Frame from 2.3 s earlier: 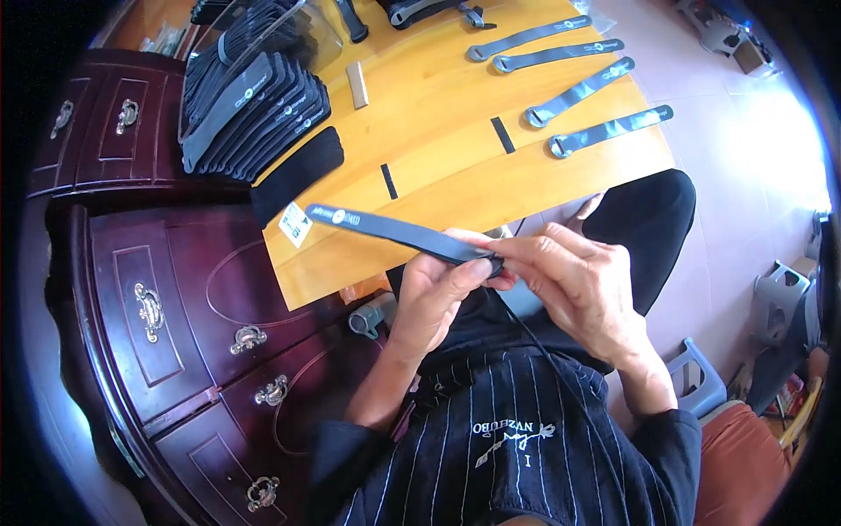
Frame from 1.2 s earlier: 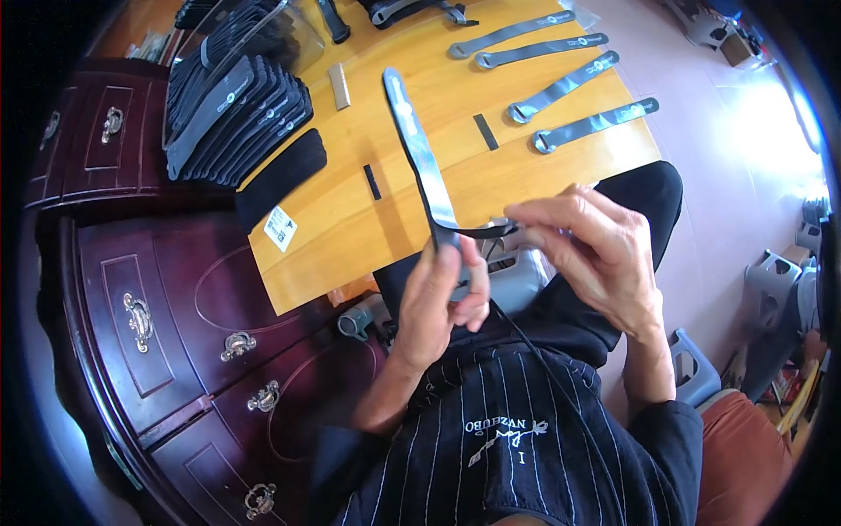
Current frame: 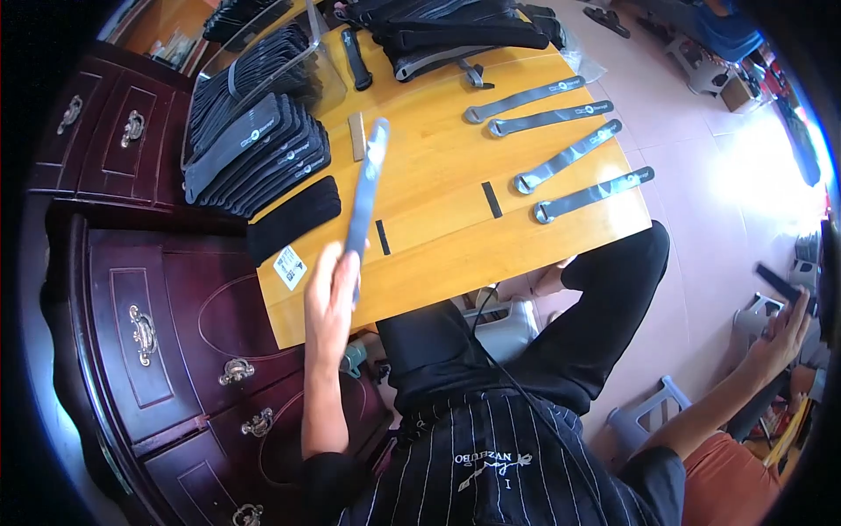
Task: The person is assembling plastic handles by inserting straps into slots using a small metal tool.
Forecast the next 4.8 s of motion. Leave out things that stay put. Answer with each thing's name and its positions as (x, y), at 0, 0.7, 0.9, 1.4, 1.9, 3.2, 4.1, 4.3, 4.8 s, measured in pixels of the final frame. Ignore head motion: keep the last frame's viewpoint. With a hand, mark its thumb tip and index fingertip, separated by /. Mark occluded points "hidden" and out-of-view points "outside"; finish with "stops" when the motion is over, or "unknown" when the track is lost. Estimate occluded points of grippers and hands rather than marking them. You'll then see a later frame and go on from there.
gray hook-and-loop strap: (364, 204) (372, 139) (366, 148) stops
gray hook-and-loop strap: (778, 283) (619, 348) (547, 306) (465, 285) (472, 336) (439, 243) (438, 208) stops
small metal tool: (582, 322) (713, 322) (656, 314) (464, 288) (583, 188) (538, 184) (531, 170) (533, 169) (514, 170)
left hand: (352, 255)/(365, 247) (367, 167)/(358, 150) (372, 176)/(364, 154) (487, 299)/(459, 263) (428, 309)/(423, 298) (348, 271)/(351, 260) (369, 226)/(364, 221) (375, 225)/(369, 220) (367, 227)/(361, 224)
right hand: (784, 310)/(803, 292) (691, 335)/(687, 311) (576, 290)/(587, 275) (480, 303)/(494, 284) (574, 192)/(575, 179) (510, 211)/(518, 211) (511, 182)/(529, 179) (517, 178)/(536, 181) (508, 177)/(524, 176)

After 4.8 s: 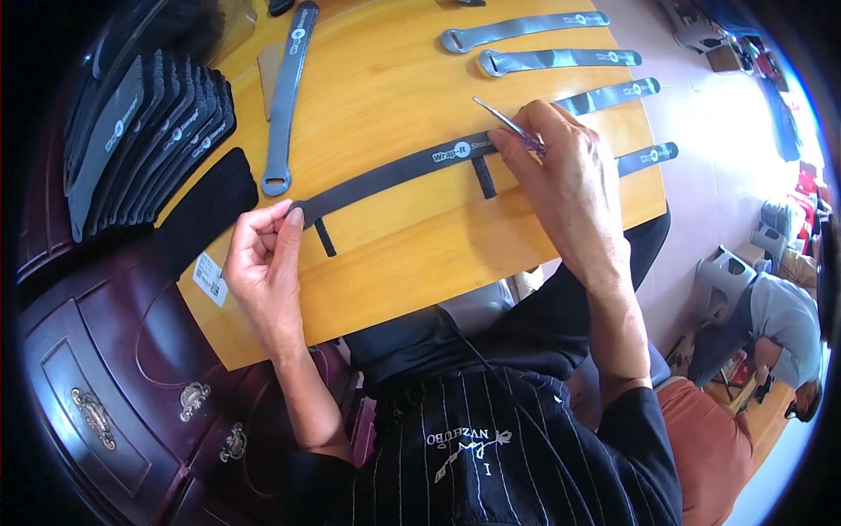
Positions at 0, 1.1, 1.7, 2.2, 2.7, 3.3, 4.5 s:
gray hook-and-loop strap: (284, 97) (284, 97) (284, 97) (271, 67) (272, 106) stops
gray hook-and-loop strap: (602, 99) (602, 99) (602, 99) (602, 99) (602, 99) (569, 98) (575, 229)
small metal tool: (513, 126) (508, 123) (486, 136) (433, 146) (416, 137) (591, 98) (624, 217)
left hand: (297, 211)/(289, 206) (307, 211)/(297, 203) (288, 203)/(271, 186) (283, 154)/(269, 138) (334, 241)/(323, 207) (437, 184)/(442, 159) (465, 226)/(458, 214)
right hand: (504, 137)/(524, 135) (503, 134)/(529, 132) (478, 147)/(505, 141) (425, 156)/(462, 149) (418, 148)/(450, 142) (589, 105)/(586, 86) (635, 229)/(645, 219)

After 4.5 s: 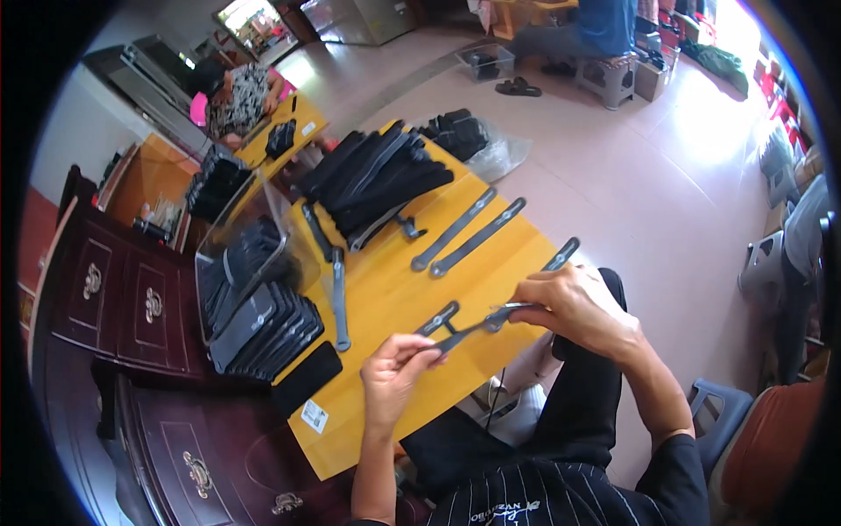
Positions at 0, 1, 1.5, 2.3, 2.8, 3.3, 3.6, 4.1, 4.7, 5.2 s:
gray hook-and-loop strap: (476, 327) (406, 337) (405, 355) (407, 347) (406, 347) (407, 346) stops
small metal tool: (515, 306) (460, 288) (475, 289) (472, 276) (472, 275) (473, 277) (475, 281) (472, 287) stops
left hand: (431, 348)/(428, 344) (369, 367)/(366, 364) (359, 391)/(359, 383) (373, 376)/(363, 372) stops
right hand: (525, 309)/(534, 298) (456, 301)/(468, 296) (464, 310)/(473, 307) (463, 302)/(473, 292) (466, 301)/(473, 290) (467, 303)/(471, 293) (470, 307)/(475, 296) (466, 312)/(475, 300) (461, 309)/(472, 299) (462, 307)/(470, 295)

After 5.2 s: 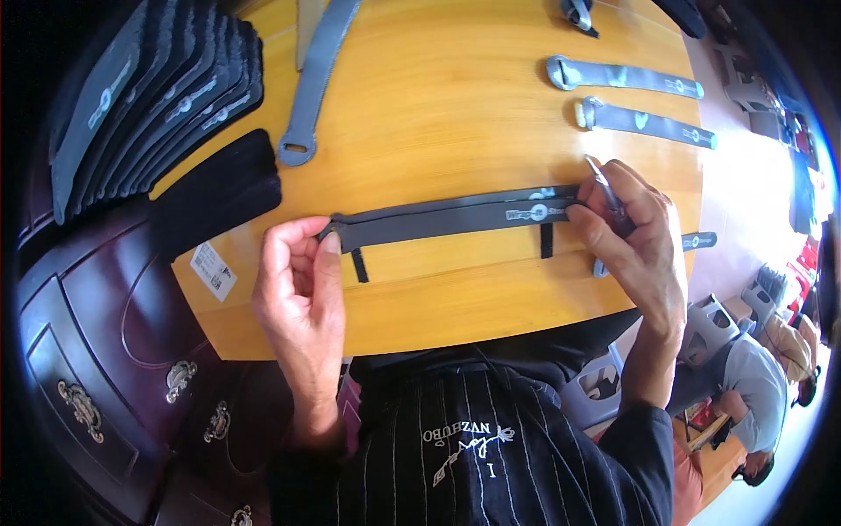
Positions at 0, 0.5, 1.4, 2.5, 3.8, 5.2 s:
gray hook-and-loop strap: (691, 242) (691, 242) (691, 242) (691, 242) (691, 242) (509, 304)
small metal tool: (608, 192) (622, 195) (583, 184) (568, 177) hidden (645, 300)
left hand: (333, 237)/(322, 225) (340, 242)/(327, 222) (324, 237)/(315, 225) (336, 244)/(329, 242) (428, 271)/(424, 197) (386, 332)/(390, 311)
right hand: (574, 215)/(594, 206) (584, 215)/(599, 210) (578, 212)/(603, 209) (554, 204)/(566, 182) (515, 212)/(526, 190) (608, 299)/(601, 289)

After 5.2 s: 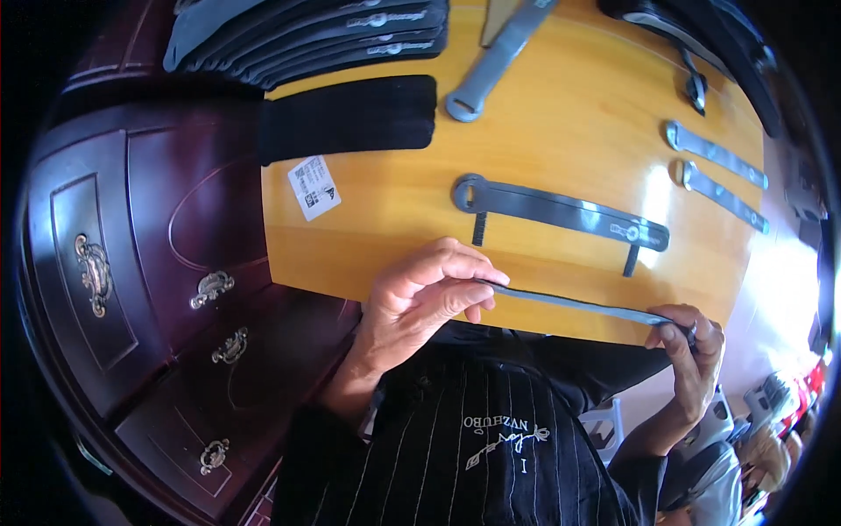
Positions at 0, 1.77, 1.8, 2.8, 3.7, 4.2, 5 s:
gray hook-and-loop strap: (585, 306) (563, 235) (563, 234) (559, 233) (559, 226) (551, 210) (559, 218)
small metal tool: (689, 335) (701, 275) (702, 274) (681, 266) (696, 244) (581, 216) (724, 214)
left hand: (484, 296)/(496, 277) (459, 208)/(450, 196) (459, 208)/(450, 196) (442, 210)/(430, 198) (453, 203)/(448, 196) (531, 219)/(538, 203) (523, 229)/(536, 208)
right hand: (660, 326)/(656, 318) (662, 263)/(676, 277) (663, 262)/(676, 277) (644, 255)/(659, 267) (656, 241)/(664, 243) (580, 230)/(600, 224) (720, 213)/(723, 208)

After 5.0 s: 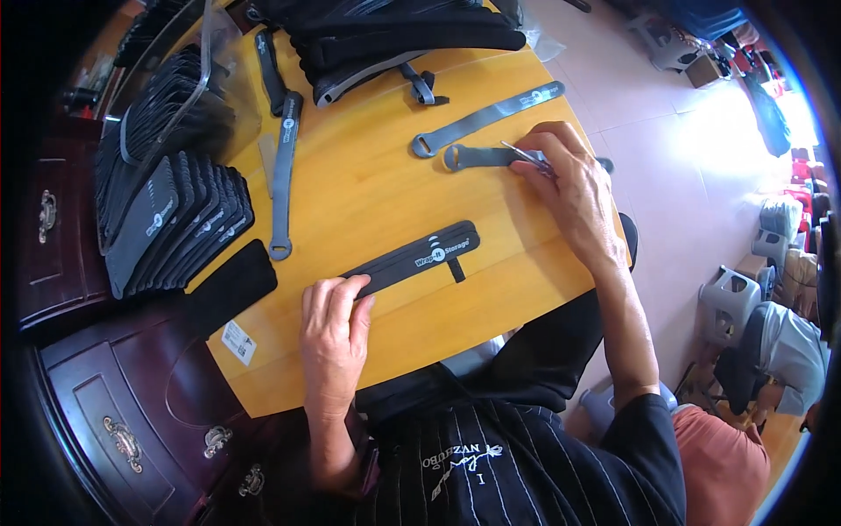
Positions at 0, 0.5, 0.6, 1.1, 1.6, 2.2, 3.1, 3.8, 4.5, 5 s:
gray hook-and-loop strap: (510, 158) (473, 314) (454, 322) (431, 337) (404, 314) (397, 292) (391, 291) (398, 285) (393, 286) (389, 285)
small metal tool: (530, 158) (490, 310) (496, 301) (521, 295) (538, 255) (537, 234) (533, 232) (518, 231) (515, 224) (514, 221)
left hand: (369, 301)/(364, 283) (439, 337)/(437, 316) (418, 349)/(413, 327) (358, 369)/(373, 350) (326, 347)/(320, 332) (324, 321)/(310, 307) (325, 321)/(310, 311) (319, 320)/(305, 313) (330, 316)/(318, 318) (313, 314)/(312, 315)
right hand: (522, 162)/(528, 153) (492, 318)/(497, 299) (493, 317)/(501, 296) (494, 318)/(509, 299) (514, 281)/(525, 273) (508, 256)/(525, 252) (492, 249)/(506, 249) (477, 250)/(494, 250) (488, 240)/(497, 232) (484, 238)/(494, 232)

